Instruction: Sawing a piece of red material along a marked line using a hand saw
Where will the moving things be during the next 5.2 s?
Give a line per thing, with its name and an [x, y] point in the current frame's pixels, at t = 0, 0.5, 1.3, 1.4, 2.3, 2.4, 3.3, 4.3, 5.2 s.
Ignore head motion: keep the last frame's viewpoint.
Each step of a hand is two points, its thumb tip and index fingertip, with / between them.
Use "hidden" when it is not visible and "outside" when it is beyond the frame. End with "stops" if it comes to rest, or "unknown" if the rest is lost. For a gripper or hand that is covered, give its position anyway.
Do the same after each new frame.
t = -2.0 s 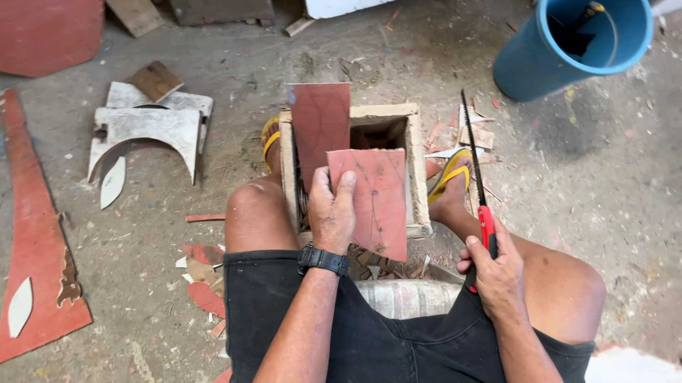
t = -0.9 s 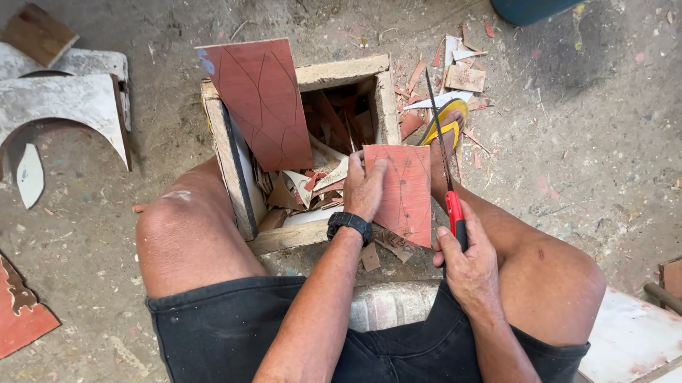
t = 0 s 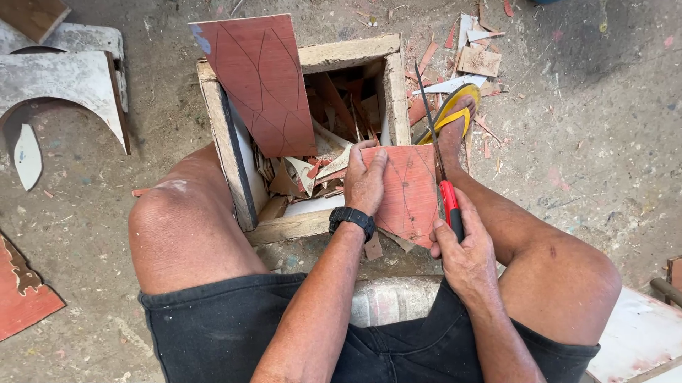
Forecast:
hand saw with red and black handle: [444, 180] [448, 176] [449, 175] [448, 174] [449, 179] [446, 185] [434, 195] [422, 163] [438, 209]
left hand: [383, 152]/[376, 144] [388, 148]/[386, 149] [392, 150]/[390, 157] [392, 150]/[393, 157] [400, 149]/[397, 153] [402, 152]/[399, 162] [407, 148]/[397, 159] stops
right hand: [441, 222]/[452, 189] [443, 218]/[454, 188] [444, 216]/[454, 186] [443, 215]/[453, 185] [448, 222]/[459, 190] [447, 228]/[458, 192] [435, 237]/[445, 198] [424, 194]/[428, 163] [441, 250]/[452, 214]

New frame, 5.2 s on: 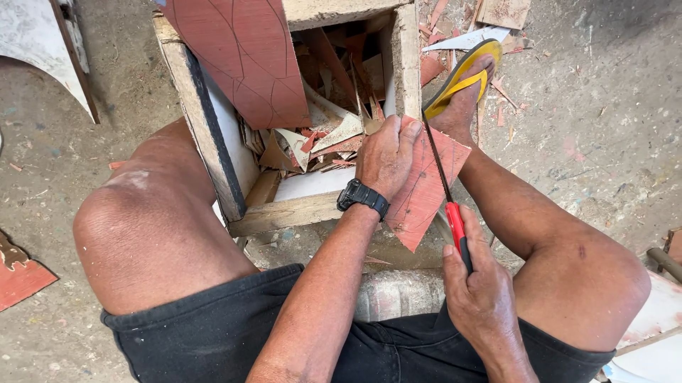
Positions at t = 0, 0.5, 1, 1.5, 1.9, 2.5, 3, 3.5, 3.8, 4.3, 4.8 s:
hand saw with red and black handle: [450, 202] [440, 173] [429, 138] [463, 167] [454, 208] [442, 197] [437, 169] [432, 145] [433, 149] [431, 139] [434, 161]
right hand: [451, 250]/[465, 207] [439, 213]/[448, 168] [432, 176]/[438, 143] [458, 210]/[478, 171] [454, 260]/[470, 216] [442, 241]/[456, 200] [436, 210]/[443, 167] [431, 184]/[439, 146] [433, 188]/[443, 149] [429, 175]/[439, 137] [430, 204]/[441, 161]

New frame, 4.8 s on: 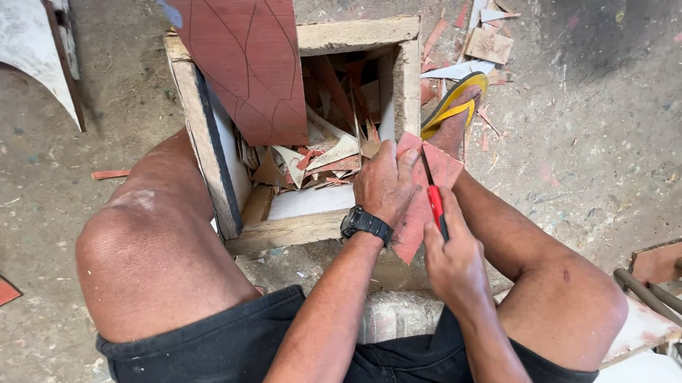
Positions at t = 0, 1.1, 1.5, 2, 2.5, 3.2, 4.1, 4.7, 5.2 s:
hand saw with red and black handle: [432, 186] [465, 248] [456, 258] [452, 255] [433, 208] [428, 184] [426, 174] [425, 174] [425, 168]
right hand: [428, 227]/[438, 186] [464, 295]/[476, 252] [455, 307]/[470, 263] [454, 306]/[466, 259] [434, 249]/[443, 208] [429, 220]/[435, 181] [426, 204]/[431, 168] [422, 211]/[432, 173] [428, 201]/[435, 168]

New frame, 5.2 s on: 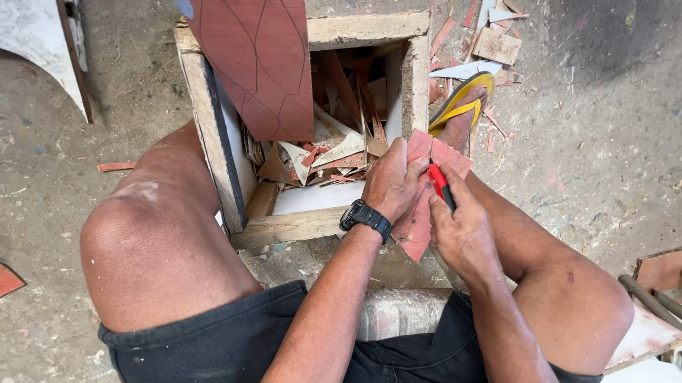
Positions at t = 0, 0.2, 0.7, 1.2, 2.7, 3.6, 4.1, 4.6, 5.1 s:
hand saw with red and black handle: [433, 166] [432, 165] [433, 170] [502, 151] [488, 311] [453, 230] [436, 193] [433, 178] [431, 163]
right hand: [435, 199]/[442, 166] [436, 195]/[441, 164] [432, 198]/[441, 163] [496, 206]/[517, 160] [494, 369]/[504, 325] [454, 276]/[461, 232] [437, 230]/[441, 188] [428, 211]/[433, 172] [432, 208]/[438, 172]

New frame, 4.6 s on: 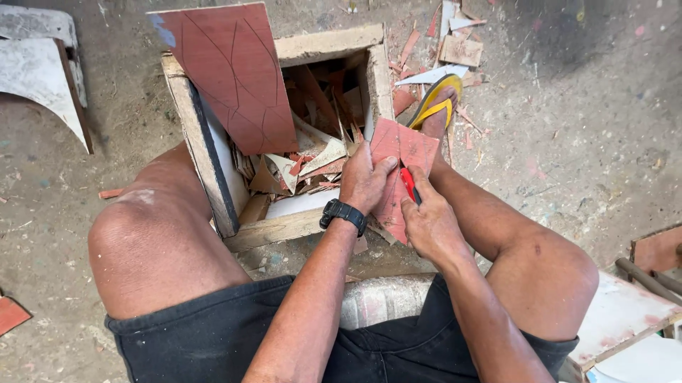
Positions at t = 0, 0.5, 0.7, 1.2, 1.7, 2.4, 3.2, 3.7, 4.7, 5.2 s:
hand saw with red and black handle: [404, 169] [400, 155] [400, 161] [427, 219] [416, 206] [410, 191] [424, 226] [431, 236] [408, 190] [416, 210]
left hand: [392, 160]/[380, 152] [392, 159]/[378, 157] [393, 165]/[379, 162] [391, 161]/[382, 161] [391, 158]/[380, 159] [391, 160]/[378, 158] [394, 173]/[380, 160] stops
right hand: [402, 198]/[404, 164] [404, 195]/[408, 163] [403, 191]/[407, 156] [431, 264]/[437, 223] [415, 246]/[424, 207] [411, 230]/[418, 191] [428, 271]/[434, 227] [433, 281]/[443, 239] [407, 222]/[415, 185] [415, 248]/[420, 205]

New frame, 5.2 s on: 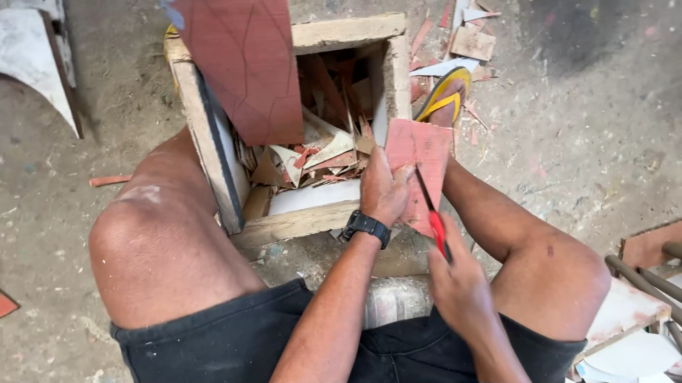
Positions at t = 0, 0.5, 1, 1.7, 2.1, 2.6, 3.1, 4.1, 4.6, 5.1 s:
hand saw with red and black handle: [433, 211] [422, 190] [425, 192] [425, 189] [421, 181] [440, 228] [447, 238] [427, 198] [422, 186] [416, 181]
right hand: [432, 250]/[437, 206] [420, 224]/[431, 189] [427, 233]/[434, 195] [423, 219]/[431, 183] [418, 210]/[427, 174] [441, 275]/[450, 233] [453, 281]/[457, 239] [433, 233]/[435, 196] [421, 216]/[426, 186] [419, 213]/[422, 178]

